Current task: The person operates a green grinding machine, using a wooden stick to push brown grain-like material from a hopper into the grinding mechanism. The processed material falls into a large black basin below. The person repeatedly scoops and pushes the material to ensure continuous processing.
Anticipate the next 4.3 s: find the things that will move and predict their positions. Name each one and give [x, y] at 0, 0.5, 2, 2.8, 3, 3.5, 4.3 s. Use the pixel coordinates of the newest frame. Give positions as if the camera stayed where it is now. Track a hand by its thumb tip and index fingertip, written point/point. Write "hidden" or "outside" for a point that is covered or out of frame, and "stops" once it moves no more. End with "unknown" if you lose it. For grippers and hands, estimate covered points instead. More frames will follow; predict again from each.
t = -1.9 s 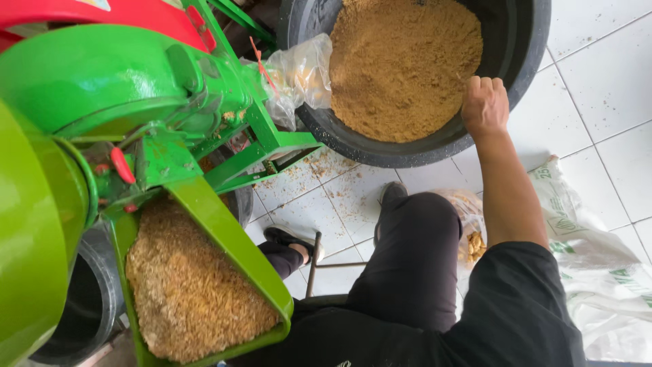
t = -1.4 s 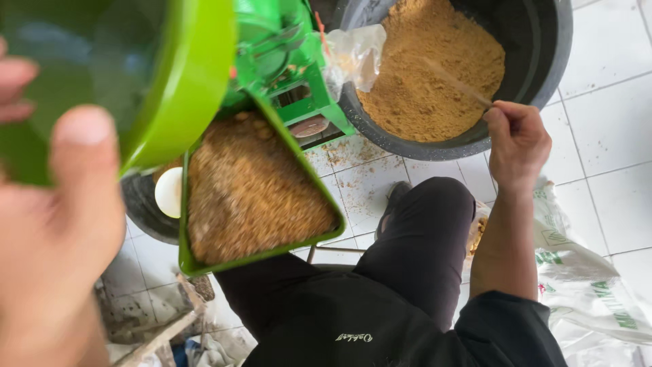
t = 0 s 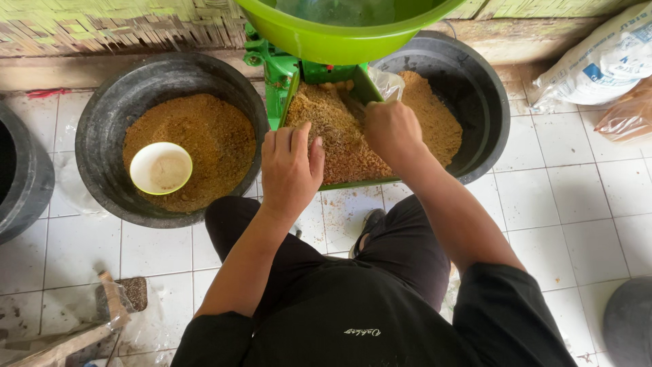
wooden stick: [354, 105] [345, 93] [347, 95] [348, 92] [350, 95] [354, 96] [357, 104]
right hand: [375, 116]/[377, 122] [360, 114]/[362, 114] [365, 115]/[367, 115] [364, 113]/[364, 115] [369, 115]/[370, 117] [376, 111]/[379, 114] [380, 121]/[380, 124]

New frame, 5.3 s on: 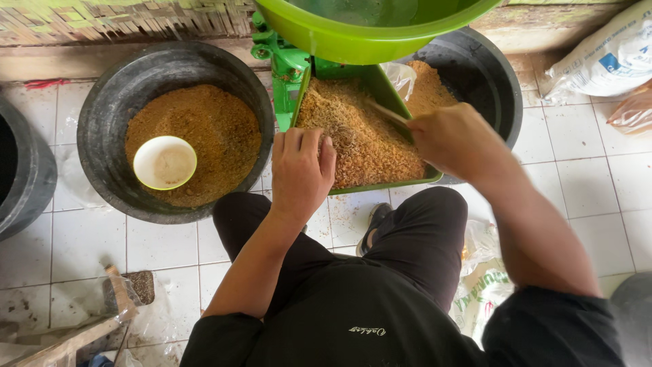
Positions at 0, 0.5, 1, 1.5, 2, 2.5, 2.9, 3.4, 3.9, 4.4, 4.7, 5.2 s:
wooden stick: [388, 113] [387, 113] [375, 102] [367, 100] [364, 92] [369, 92] [369, 93] [367, 94] [357, 89] [359, 92] [357, 99] [351, 93]
right hand: [420, 132]/[423, 140] [412, 128]/[410, 129] [389, 121]/[389, 121] [382, 122]/[383, 120] [382, 119]/[382, 119] [391, 115]/[390, 115] [389, 116]/[390, 116] [386, 111]/[382, 109] [376, 110]/[371, 107] [383, 117]/[381, 114] [379, 120]/[375, 112] [373, 113]/[367, 108]

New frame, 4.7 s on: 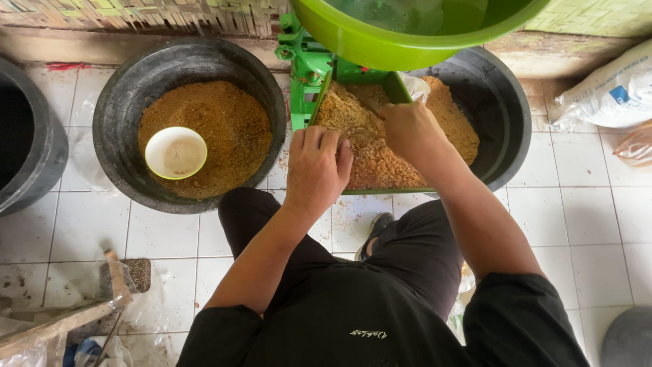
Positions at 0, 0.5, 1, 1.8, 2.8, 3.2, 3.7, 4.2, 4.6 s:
wooden stick: [371, 106] [365, 100] [370, 96] [377, 108] [409, 126] [385, 101] [385, 109] [372, 100] [363, 102]
right hand: [390, 128]/[388, 120] [385, 121]/[380, 116] [387, 120]/[383, 118] [398, 128]/[395, 125] [426, 144]/[425, 144] [397, 131]/[398, 128] [402, 133]/[401, 130] [391, 125]/[392, 123] [391, 121]/[385, 117]

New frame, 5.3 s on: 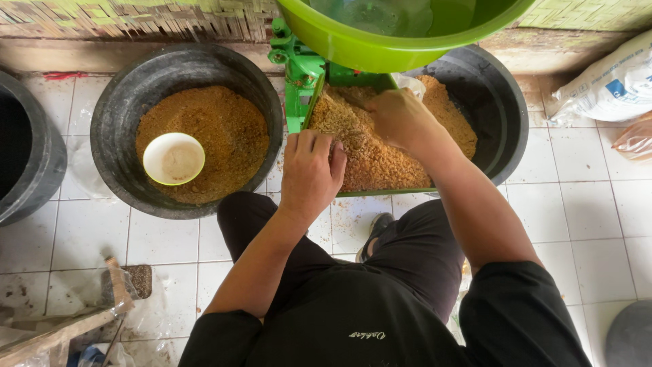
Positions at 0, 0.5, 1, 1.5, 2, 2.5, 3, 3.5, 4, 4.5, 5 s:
wooden stick: [354, 99] [361, 97] [373, 107] hidden hidden hidden hidden hidden hidden [373, 103] [374, 104]
left hand: [340, 148]/[331, 143] [340, 146]/[331, 140] [338, 145]/[331, 137] [329, 125]/[331, 116] [332, 103]/[330, 91] [340, 100]/[340, 91] [342, 82]/[344, 70] [366, 6]/outside [346, 118]/[340, 97] [344, 147]/[330, 126] [343, 147]/[333, 130]
right hand: [384, 117]/[367, 113] [379, 129]/[377, 120] [393, 129]/[390, 127] [366, 123]/[370, 118] [364, 97]/[368, 93] [364, 94]/[368, 90] [367, 93]/[369, 91] [381, 93]/[383, 93] [394, 108]/[392, 99] [392, 122]/[390, 121] [392, 126]/[394, 127]

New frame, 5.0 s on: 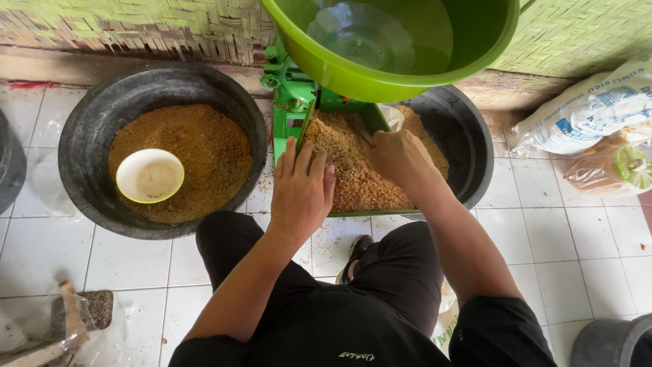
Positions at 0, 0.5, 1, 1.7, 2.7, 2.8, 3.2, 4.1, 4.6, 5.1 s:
wooden stick: [360, 129] [358, 120] [353, 123] [367, 132] [357, 129] [354, 126] [353, 125] [359, 124] [354, 121] [376, 139]
right hand: [376, 150]/[378, 152] [369, 138]/[367, 134] [371, 147]/[368, 139] [386, 157]/[385, 154] [381, 155]/[373, 143] [373, 149]/[365, 141] [372, 149]/[367, 138] [372, 147]/[372, 145] [369, 144]/[366, 135] [397, 165]/[395, 163]

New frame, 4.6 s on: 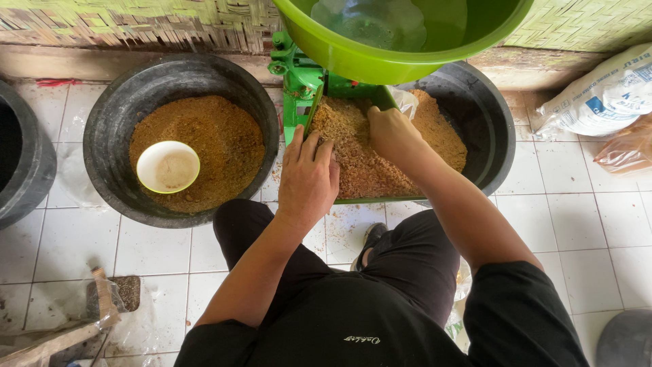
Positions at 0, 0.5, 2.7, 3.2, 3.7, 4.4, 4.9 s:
wooden stick: [365, 107] [387, 125] hidden hidden [471, 150] [394, 124] [370, 110]
left hand: [333, 161]/[328, 143] [332, 161]/[328, 142] [326, 102]/[307, 93] [325, 103]/[311, 90] [348, 148]/[344, 150] [257, 132]/[258, 122] [331, 141]/[317, 120]
right hand: [380, 131]/[377, 121] [409, 151]/[407, 150] unknown

